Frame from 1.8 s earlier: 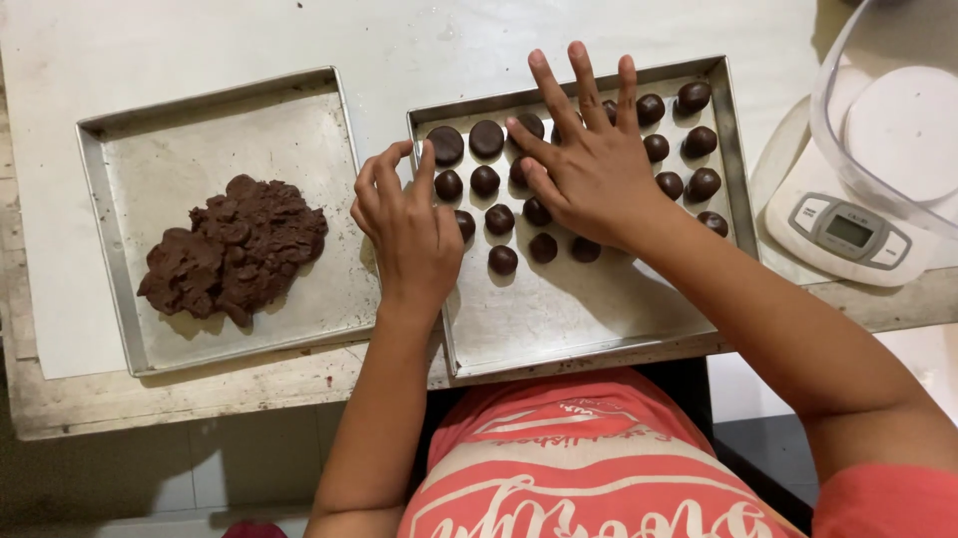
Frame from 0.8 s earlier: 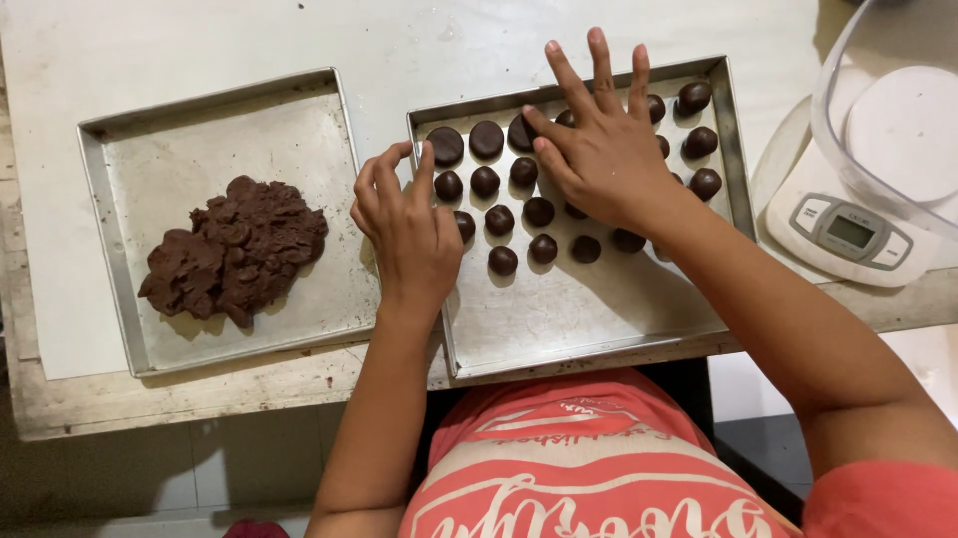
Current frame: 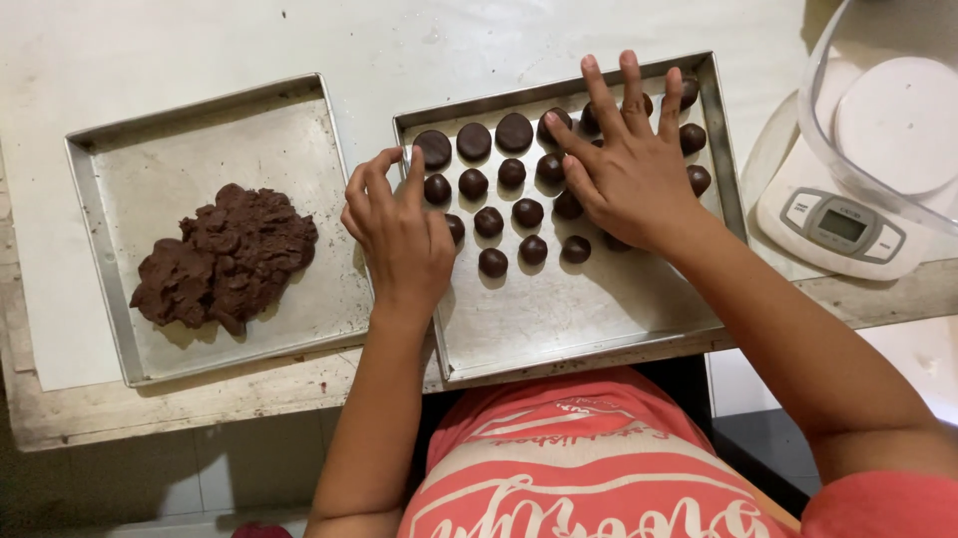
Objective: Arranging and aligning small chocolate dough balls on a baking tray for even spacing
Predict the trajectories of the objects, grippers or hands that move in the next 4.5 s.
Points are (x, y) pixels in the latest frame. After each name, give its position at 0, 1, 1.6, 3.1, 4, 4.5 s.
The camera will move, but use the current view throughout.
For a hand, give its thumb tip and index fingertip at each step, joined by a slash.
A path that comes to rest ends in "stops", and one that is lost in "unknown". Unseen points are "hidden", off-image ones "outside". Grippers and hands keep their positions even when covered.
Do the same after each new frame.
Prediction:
right hand: (556, 160)/(539, 110) (552, 163)/(533, 120) (561, 139)/(554, 93) (606, 144)/(586, 107) (602, 119)/(590, 92) (596, 133)/(576, 105)

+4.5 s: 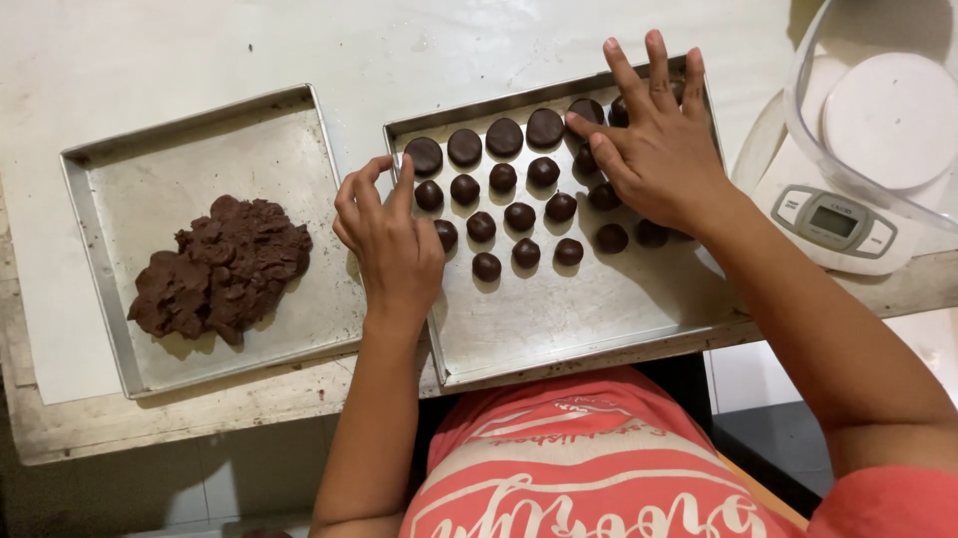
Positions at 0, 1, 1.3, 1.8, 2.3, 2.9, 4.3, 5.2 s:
metal baking tray with rows of chocolate dough balls: (566, 223) (566, 223) (566, 223) (566, 223) (566, 223) (566, 223) (545, 230) (530, 227)
left hand: (416, 223)/(410, 161) (416, 225)/(411, 162) (416, 226)/(413, 162) (417, 229)/(413, 165) (418, 226)/(414, 162) (420, 225)/(415, 161) (373, 242)/(371, 152) (369, 218)/(372, 163)
right hand: (584, 137)/(564, 108) (590, 124)/(568, 94) (601, 134)/(575, 114) (642, 120)/(612, 84) (634, 113)/(620, 82) (647, 119)/(621, 103) (685, 124)/(666, 75) (616, 131)/(612, 86)

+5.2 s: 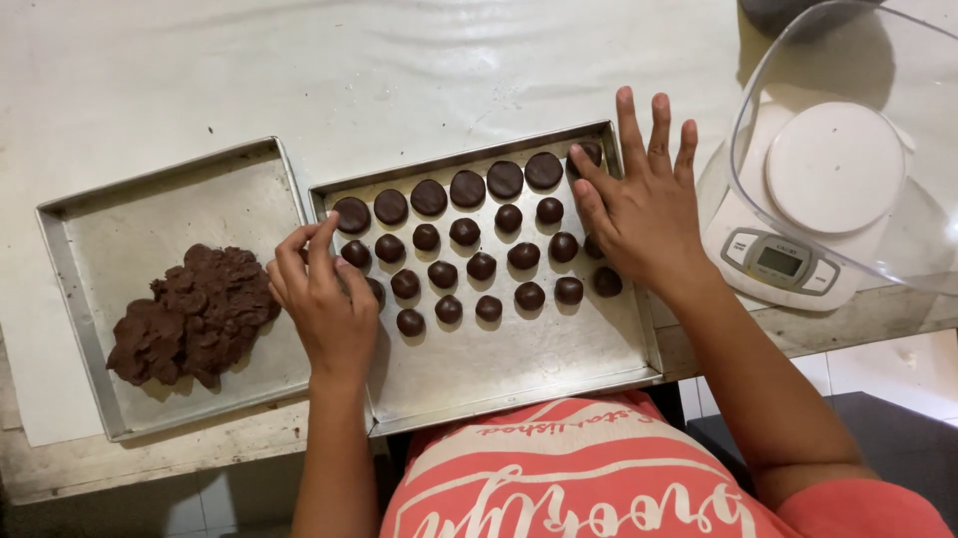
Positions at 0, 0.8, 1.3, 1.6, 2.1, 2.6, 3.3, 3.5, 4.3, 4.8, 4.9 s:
left hand: (336, 268)/(337, 218) (336, 274)/(346, 228) (335, 275)/(346, 229) (337, 274)/(348, 230) (338, 275)/(350, 231) (414, 297)/(428, 258) (404, 289)/(429, 259) stops
right hand: (570, 183)/(569, 135) (573, 167)/(580, 131) (574, 191)/(567, 147) (590, 188)/(583, 152) (591, 179)/(591, 144) (594, 235)/(590, 182) (593, 238)/(585, 204) (601, 234)/(592, 197) (593, 235)/(578, 203) (612, 234)/(596, 203) (609, 231)/(597, 199)

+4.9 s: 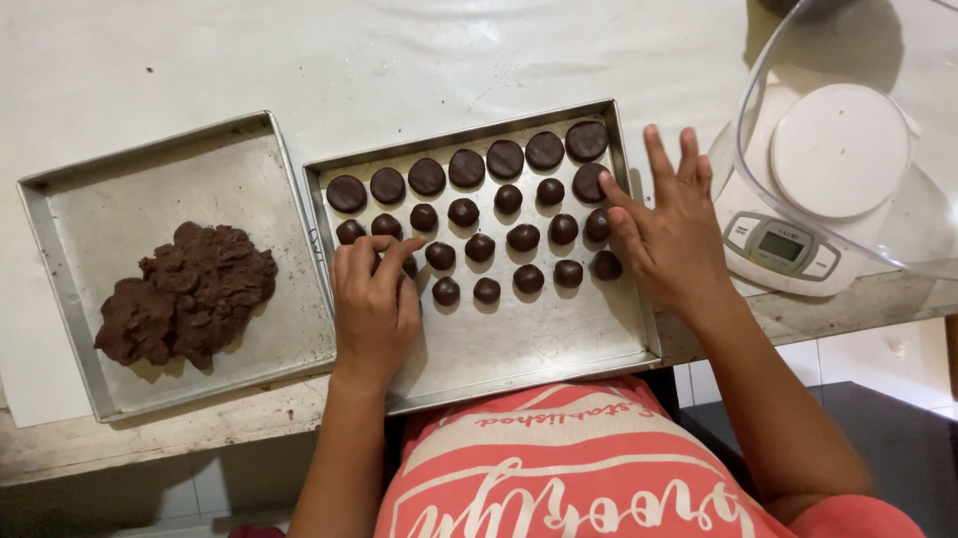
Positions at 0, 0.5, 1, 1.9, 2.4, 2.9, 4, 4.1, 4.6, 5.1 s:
left hand: (395, 272)/(422, 240) (444, 288)/(466, 242) (495, 253)/(508, 196) (486, 254)/(505, 203) (481, 256)/(502, 205) (481, 257)/(502, 207) (482, 259)/(505, 212) (479, 260)/(499, 209) (459, 256)/(464, 200) (458, 257)/(463, 203)
right hand: (608, 212)/(596, 180) (545, 224)/(536, 182) (543, 225)/(530, 186) (544, 216)/(532, 182) (575, 220)/(556, 195) (558, 205)/(540, 176) (579, 212)/(554, 192) (567, 216)/(538, 172) (505, 234)/(491, 195) (515, 235)/(501, 200)

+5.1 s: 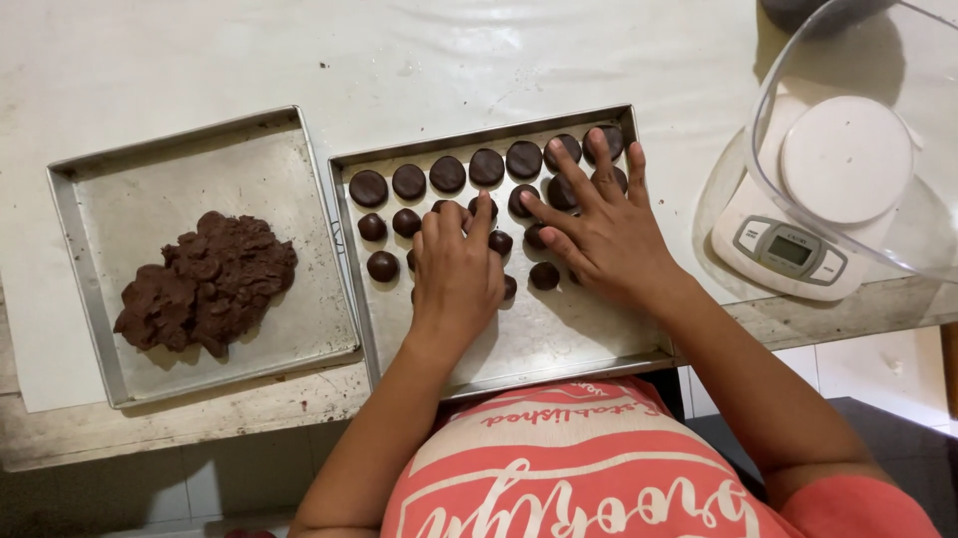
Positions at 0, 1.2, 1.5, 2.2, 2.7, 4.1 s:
left hand: (478, 252)/(485, 199) (476, 251)/(485, 201) (476, 251)/(485, 198) (463, 256)/(463, 199) (439, 260)/(440, 207) (445, 264)/(460, 220)
right hand: (536, 232)/(521, 199) (545, 227)/(529, 192) (528, 218)/(515, 182) (527, 222)/(498, 182) (471, 246)/(466, 203) (490, 247)/(478, 212)

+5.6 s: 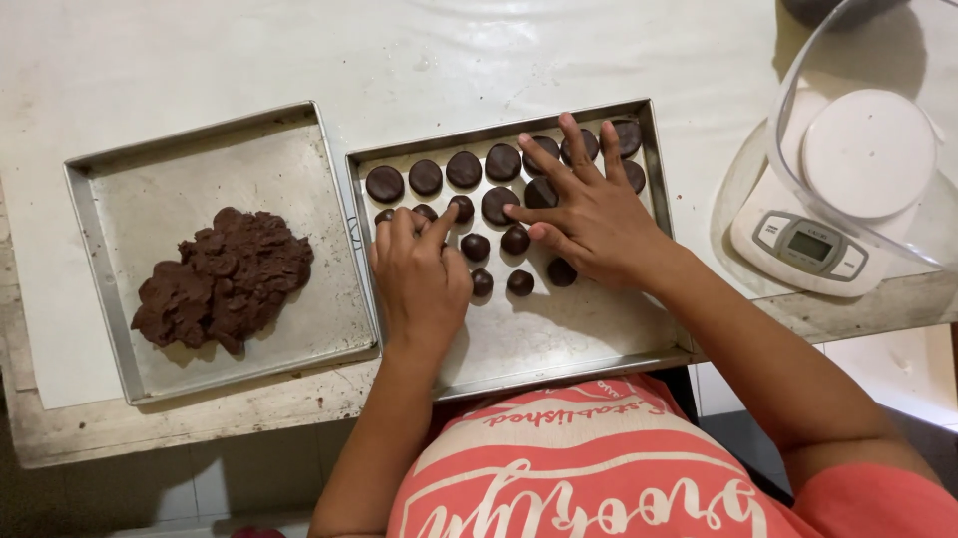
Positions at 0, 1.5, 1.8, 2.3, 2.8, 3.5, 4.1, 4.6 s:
left hand: (442, 257)/(456, 215) (420, 264)/(423, 210) (420, 264)/(423, 210) (419, 264)/(422, 210) (417, 264)/(421, 210) (382, 276)/(382, 219) stops
right hand: (525, 233)/(505, 211) (463, 234)/(455, 195) (449, 234)/(440, 194) (469, 260)/(452, 217) (459, 248)/(453, 199) (413, 256)/(397, 207) (417, 272)/(404, 221) (413, 253)/(405, 205)

